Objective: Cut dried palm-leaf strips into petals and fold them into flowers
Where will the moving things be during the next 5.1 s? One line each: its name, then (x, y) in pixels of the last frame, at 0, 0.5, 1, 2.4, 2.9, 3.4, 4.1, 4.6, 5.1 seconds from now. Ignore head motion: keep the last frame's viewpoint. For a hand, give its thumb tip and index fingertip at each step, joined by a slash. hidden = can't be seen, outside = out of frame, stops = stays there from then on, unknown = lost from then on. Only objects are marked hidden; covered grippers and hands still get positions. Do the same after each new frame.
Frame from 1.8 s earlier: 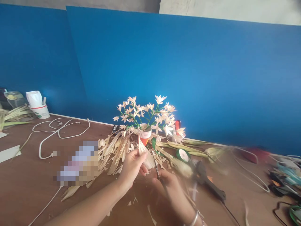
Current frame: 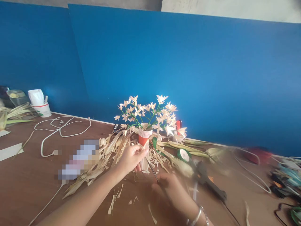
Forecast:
wide dried palm-leaf piece: (144, 156) (143, 156) (145, 155) (143, 152) (142, 153) (142, 153) (140, 150) (142, 152) (144, 155)
left hand: (150, 150)/(146, 157) (148, 149)/(144, 157) (148, 148)/(145, 155) (145, 145)/(144, 147) (145, 147)/(142, 148) (144, 148)/(141, 150) (142, 143)/(140, 146) (146, 146)/(144, 150) (148, 149)/(146, 153)

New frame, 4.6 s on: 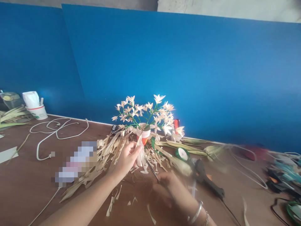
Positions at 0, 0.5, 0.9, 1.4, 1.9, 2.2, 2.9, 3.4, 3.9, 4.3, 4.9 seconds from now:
left hand: (144, 146)/(142, 150) (146, 149)/(144, 153) (145, 152)/(144, 154) (143, 147)/(141, 149) (145, 151)/(142, 153) stops
right hand: (150, 187)/(155, 190) (150, 187)/(155, 190) (152, 184)/(157, 189) (150, 183)/(154, 187) (150, 179)/(154, 184) (150, 178)/(155, 185) (150, 183)/(155, 186) (152, 183)/(155, 190) (153, 187)/(157, 191) (153, 187)/(156, 195) (154, 189)/(153, 192)

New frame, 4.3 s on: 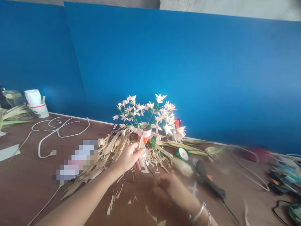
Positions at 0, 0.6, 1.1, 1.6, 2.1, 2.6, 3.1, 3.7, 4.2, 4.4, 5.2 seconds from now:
wide dried palm-leaf piece: (142, 155) (144, 155) (144, 155) (141, 151) (142, 150) (141, 151) (141, 151) (140, 151) (138, 147) (140, 149) (143, 153)
left hand: (147, 149)/(144, 152) (146, 151)/(145, 152) (146, 151)/(145, 151) (146, 147)/(145, 147) (147, 148)/(146, 147) (146, 148)/(145, 146) (147, 148)/(145, 148) (145, 148)/(142, 152) (143, 144)/(140, 147) (145, 146)/(142, 151) (147, 152)/(144, 157)
right hand: (153, 186)/(156, 194) (155, 189)/(154, 192) (155, 189)/(154, 193) (152, 186)/(154, 190) (152, 186)/(155, 189) (151, 184)/(154, 186) (154, 184)/(155, 186) (154, 182)/(154, 184) (152, 183)/(155, 187) (152, 184)/(157, 191) (153, 187)/(156, 192)

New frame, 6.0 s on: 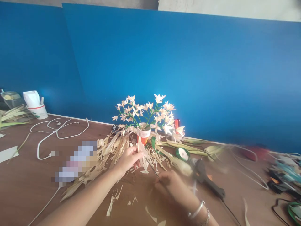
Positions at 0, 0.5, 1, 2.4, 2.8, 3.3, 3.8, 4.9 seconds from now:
black-handled scissors: (158, 178) (167, 169) (168, 168) (169, 171) (155, 176) (151, 183) stops
wide dried palm-leaf piece: (141, 152) (147, 160) (133, 145) (111, 160) stops
thin wooden stick: hidden hidden hidden hidden hidden hidden (177, 188) (149, 158)
left hand: (145, 153)/(143, 156) (155, 163)/(154, 163) (136, 144)/(136, 149) (143, 157)/(147, 156) (140, 153)/(139, 158) (141, 156)/(141, 160) (141, 154)/(140, 158) (143, 156)/(145, 160)
right hand: (153, 185)/(157, 188) (157, 169)/(161, 168) (158, 168)/(163, 166) (170, 179)/(168, 173) (163, 189)/(157, 188) (161, 206)/(157, 204) (161, 216)/(157, 217) (148, 161)/(144, 155)

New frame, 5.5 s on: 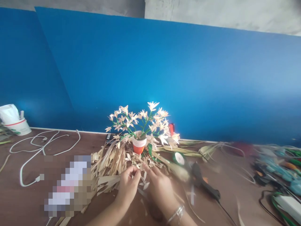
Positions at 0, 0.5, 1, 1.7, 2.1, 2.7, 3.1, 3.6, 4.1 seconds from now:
thin wooden stick: (149, 171) (149, 178) (151, 170) (155, 165) (154, 166) (154, 165) (146, 172) (145, 171) (148, 175)
small palm-leaf petal cutout: (144, 183) (144, 183) (144, 183) (147, 173) (147, 173) (147, 171) (143, 172) (141, 169) (141, 173)
left hand: (141, 169)/(140, 178) (136, 175)/(137, 178) (135, 174)/(136, 179) (147, 175)/(147, 174) (147, 173)/(145, 179) (146, 172)/(146, 180) (144, 173)/(144, 179) (141, 170)/(139, 178) (136, 172)/(138, 177)
right hand: (156, 180)/(145, 162) (151, 184)/(150, 186) (151, 178)/(153, 184) (149, 172)/(151, 176) (147, 173)/(151, 177) (151, 168)/(149, 173) (147, 177)/(140, 173) (149, 182)/(140, 166) (149, 179)/(148, 182)

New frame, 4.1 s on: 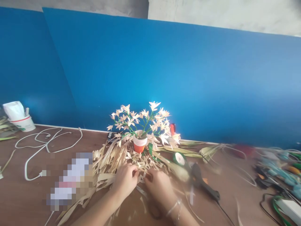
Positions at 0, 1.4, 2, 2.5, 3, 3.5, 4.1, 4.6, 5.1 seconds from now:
thin wooden stick: (147, 174) (145, 169) (154, 166) (150, 172) (148, 169) (150, 165) (151, 166) (146, 169) (145, 169)
left hand: (136, 171)/(138, 175) (143, 168)/(144, 171) (140, 169)/(140, 173) (137, 173)/(138, 174) (145, 168)/(146, 172) (148, 171)/(147, 174) (148, 170)/(148, 174) (143, 168)/(144, 172) (142, 169)/(141, 175)
right hand: (148, 178)/(148, 181) (147, 173)/(142, 166) (156, 169)/(150, 160) (151, 173)/(150, 177) (148, 171)/(147, 177) (148, 169)/(149, 172) (147, 167)/(149, 172) (146, 172)/(139, 165) (153, 179)/(140, 164)

